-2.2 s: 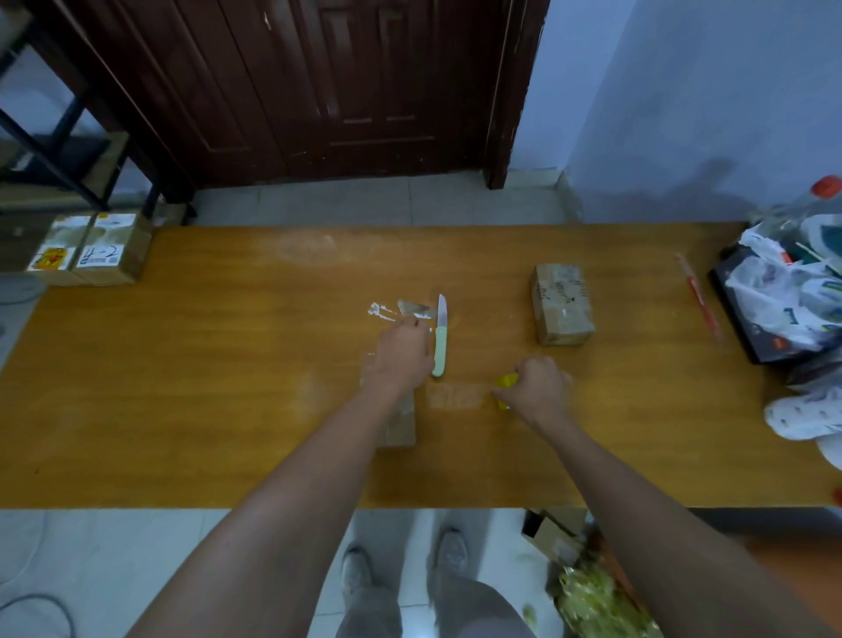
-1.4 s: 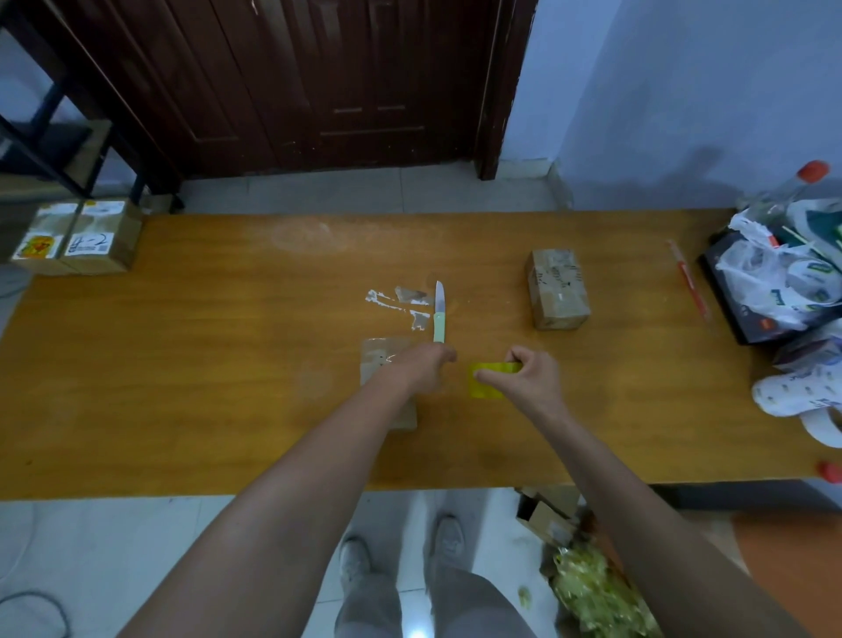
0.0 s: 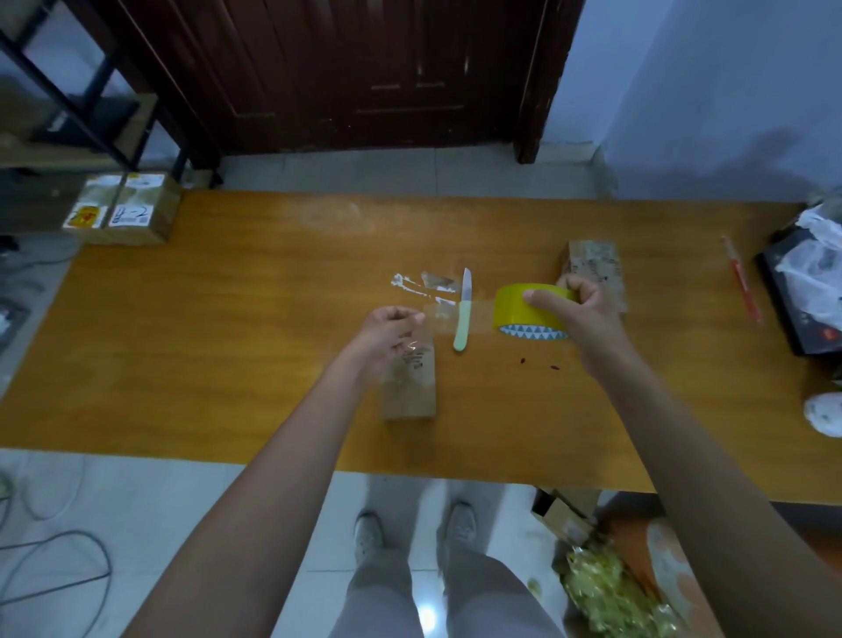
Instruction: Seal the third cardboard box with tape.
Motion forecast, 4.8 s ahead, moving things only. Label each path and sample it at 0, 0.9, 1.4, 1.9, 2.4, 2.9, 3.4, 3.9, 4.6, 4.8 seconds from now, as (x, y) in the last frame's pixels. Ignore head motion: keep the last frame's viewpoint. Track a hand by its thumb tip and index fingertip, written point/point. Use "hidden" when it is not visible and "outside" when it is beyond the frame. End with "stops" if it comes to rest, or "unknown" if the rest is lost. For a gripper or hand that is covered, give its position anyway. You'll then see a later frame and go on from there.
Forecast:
cardboard box labeled 4-3: (409, 375) (409, 375) (409, 375) (409, 375) (398, 378) (401, 379) (408, 371) (397, 370) (385, 372) (383, 376)
yellow tape roll: (531, 310) (465, 344) (459, 343) (456, 349) (454, 365) (456, 367) (458, 370) (505, 376) (550, 373) (552, 373)
left hand: (423, 321)/(418, 319) (376, 347)/(369, 344) (374, 350)/(369, 349) (376, 353)/(374, 353) (369, 373)/(384, 368) (406, 379)/(385, 364) (435, 391)/(397, 331) (419, 381)/(377, 335) (420, 384)/(362, 336) (416, 388)/(352, 355)
right hand: (525, 291)/(563, 305) (446, 337)/(471, 336) (439, 338)/(464, 336) (436, 342)/(463, 333) (437, 355)/(465, 344) (441, 354)/(473, 345) (444, 391)/(477, 369) (535, 386)/(528, 364) (579, 387)/(573, 359) (576, 392)/(576, 361)

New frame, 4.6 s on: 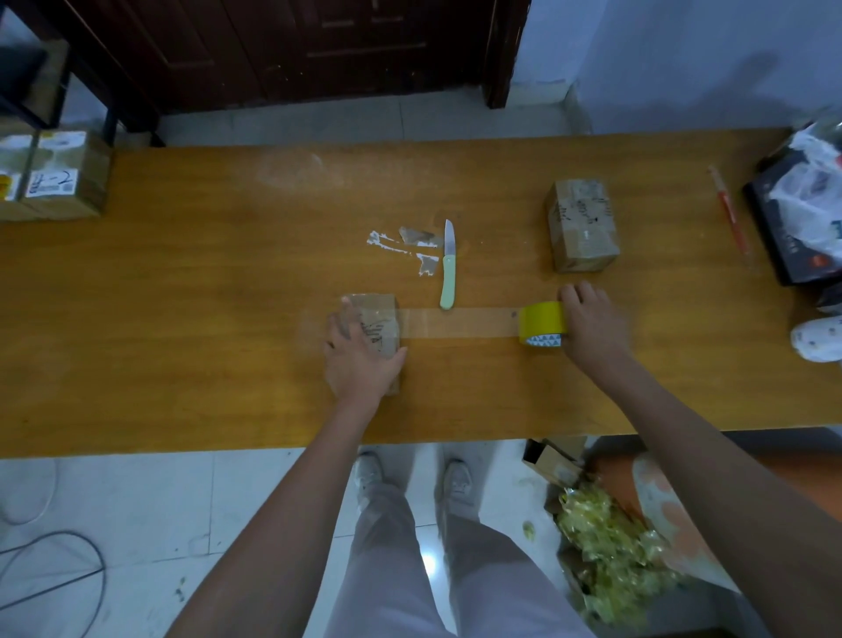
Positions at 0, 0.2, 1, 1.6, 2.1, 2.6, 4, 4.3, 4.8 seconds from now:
cardboard box labeled 4-3: (371, 338) (369, 343) (366, 346) (367, 347) (387, 346) (413, 346) (384, 338) stops
yellow tape roll: (545, 324) (536, 321) (496, 309) (452, 304) (366, 239) (374, 214) (510, 309) (502, 322) (512, 311)
left hand: (409, 347)/(341, 301) (406, 351)/(332, 323) (390, 381)/(341, 340) (389, 376)/(350, 349) (408, 375)/(368, 345) (435, 376)/(388, 346) (398, 360)/(356, 342) (403, 360)/(358, 343) (406, 283)/(397, 293)
right hand: (574, 336)/(568, 307) (572, 341)/(571, 309) (555, 345)/(557, 309) (534, 331)/(534, 312) (503, 245)/(500, 232) (458, 214)/(463, 196) (566, 329)/(561, 306) (555, 349)/(552, 322) (557, 343)/(553, 318)

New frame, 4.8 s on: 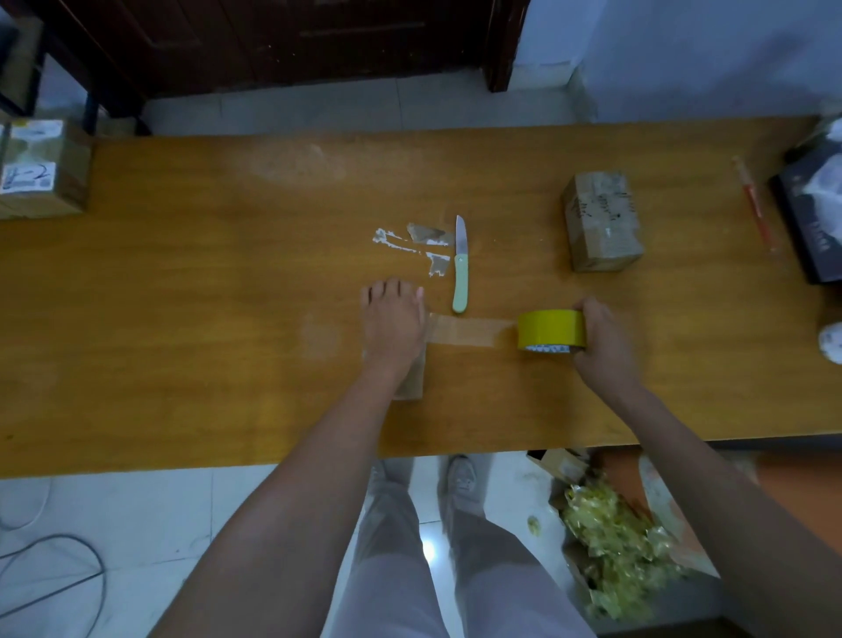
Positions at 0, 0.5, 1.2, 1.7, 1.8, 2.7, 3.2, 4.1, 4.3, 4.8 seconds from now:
cardboard box labeled 4-3: (397, 345) (382, 345) (381, 346) (382, 347) (381, 346) (381, 345) (381, 347) (370, 350) stops
yellow tape roll: (551, 330) (572, 320) (518, 321) stops
knife with pale green handle: (460, 263) (460, 263) (466, 235) (449, 335) (437, 348) (425, 353) (446, 308) (417, 363) stops
left hand: (418, 286)/(407, 295) (391, 290)/(383, 305) (392, 290)/(386, 306) (393, 290)/(387, 305) (393, 290)/(386, 305) (391, 289)/(386, 303) (390, 290)/(385, 303) (378, 294)/(373, 307) stops
right hand: (578, 349)/(575, 323) (592, 343)/(593, 301) (464, 248)/(475, 248) (443, 341)/(454, 353) (433, 356)/(442, 371) (419, 364)/(425, 381) (441, 318)/(447, 331) (412, 370)/(418, 384) stops

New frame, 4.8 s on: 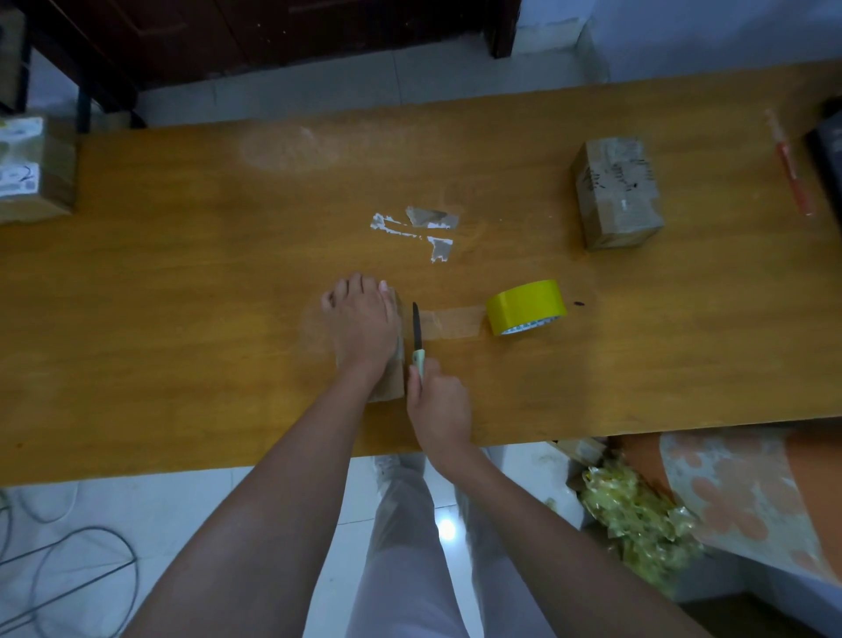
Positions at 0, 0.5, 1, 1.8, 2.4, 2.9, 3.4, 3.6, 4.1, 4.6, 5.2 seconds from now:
cardboard box labeled 4-3: (372, 343) (370, 344) (372, 345) (366, 342) (365, 343) (396, 333) (426, 316) (431, 331) (423, 341) (372, 343) (380, 340)
yellow tape roll: (526, 306) (526, 306) (526, 306) (526, 306) (526, 306) (526, 306) (526, 306) (526, 306) (526, 306) (510, 314) (513, 313)
knife with pale green handle: (418, 353) (428, 358) (445, 228) (451, 241) stops
left hand: (377, 284)/(373, 298) (369, 284)/(370, 298) (366, 282)/(369, 299) (339, 278)/(351, 300) (336, 279)/(349, 301) (357, 254)/(359, 256) (419, 281)/(409, 270) (410, 291)/(409, 282) (389, 295)/(403, 288) (342, 305)/(342, 306) (338, 304)/(346, 316)
right hand: (413, 364)/(420, 378) (425, 363)/(428, 378) (460, 253)/(458, 249) (367, 304)/(370, 316) (376, 312)/(375, 328) (402, 302)/(405, 309) (430, 280)/(445, 286) (447, 291)/(447, 300) (421, 292)/(440, 308) (478, 292)/(509, 289) (487, 313)/(534, 307)

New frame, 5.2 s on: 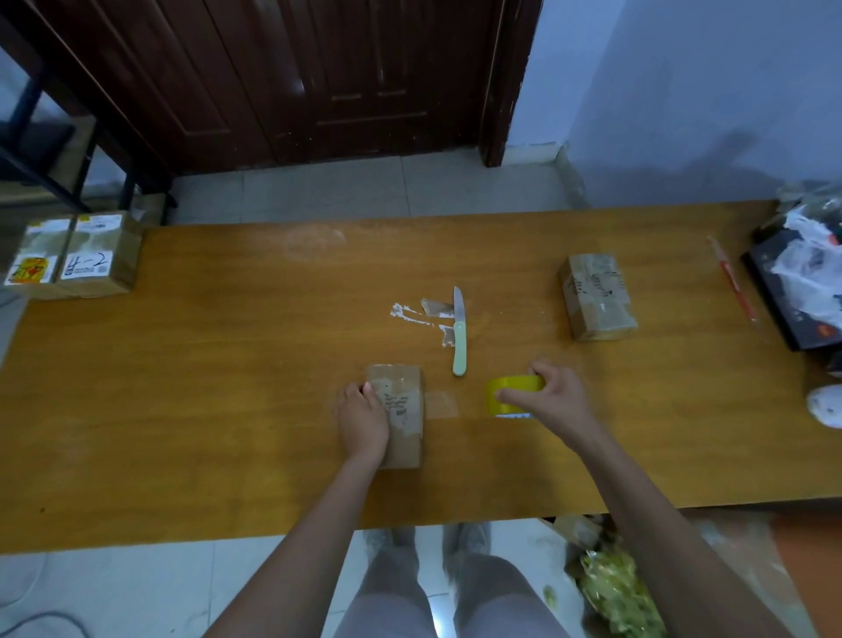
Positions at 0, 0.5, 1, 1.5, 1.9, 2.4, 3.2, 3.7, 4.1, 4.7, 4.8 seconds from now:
cardboard box labeled 4-3: (396, 414) (424, 405) (431, 406) (431, 406) (431, 406) (431, 406) (431, 406) (432, 401) (431, 400) (401, 379) (396, 375)
yellow tape roll: (516, 396) (543, 371) (565, 366) (538, 398) (530, 393) (525, 387) (513, 396) (518, 394) (521, 387) (543, 359) (543, 360)
left hand: (362, 381)/(367, 391) (390, 372)/(390, 382) (488, 389)/(492, 380) (415, 402)/(401, 393) (376, 387)/(357, 383) (380, 387)/(362, 384) (396, 389)/(382, 390) (457, 411)/(401, 389) (461, 418)/(387, 386) (424, 387)/(379, 377) (418, 386)/(374, 377)
right hand: (495, 396)/(534, 393) (522, 369)/(569, 368) (559, 367)/(597, 366) (526, 395)/(561, 401) (507, 387)/(535, 380) (503, 383)/(530, 366) (491, 392)/(525, 396) (493, 390)/(523, 394) (532, 405)/(536, 378) (582, 359)/(563, 339) (576, 362)/(559, 343)

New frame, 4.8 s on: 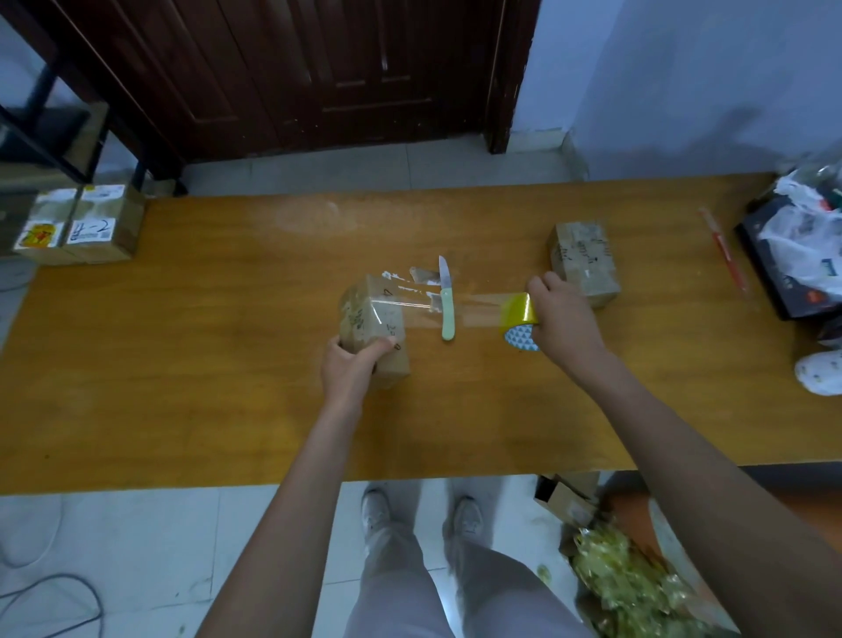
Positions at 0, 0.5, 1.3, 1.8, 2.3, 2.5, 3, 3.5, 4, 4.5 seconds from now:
cardboard box labeled 4-3: (375, 329) (378, 323) (391, 290) (428, 293) (443, 303) (440, 299) (435, 309) (411, 309) (384, 283) (411, 292)
yellow tape roll: (522, 321) (516, 320) (483, 304) (517, 301) (552, 298) (536, 303) (498, 315) (476, 285) (476, 276) (497, 292)
left hand: (397, 341)/(357, 335) (384, 335)/(377, 332) (362, 300)/(405, 281) (401, 303)/(447, 294) (393, 319)/(402, 308) (396, 297)/(417, 305) (468, 349)/(433, 334) (425, 326)/(403, 316) (407, 313)/(377, 308) (410, 305)/(410, 298)
right hand: (553, 320)/(536, 301) (544, 320)/(530, 304) (518, 301)/(494, 285) (488, 298)/(475, 291) (511, 286)/(497, 293) (513, 287)/(499, 287) (485, 309)/(479, 294) (517, 292)/(502, 270) (512, 270)/(492, 248) (531, 287)/(507, 272)

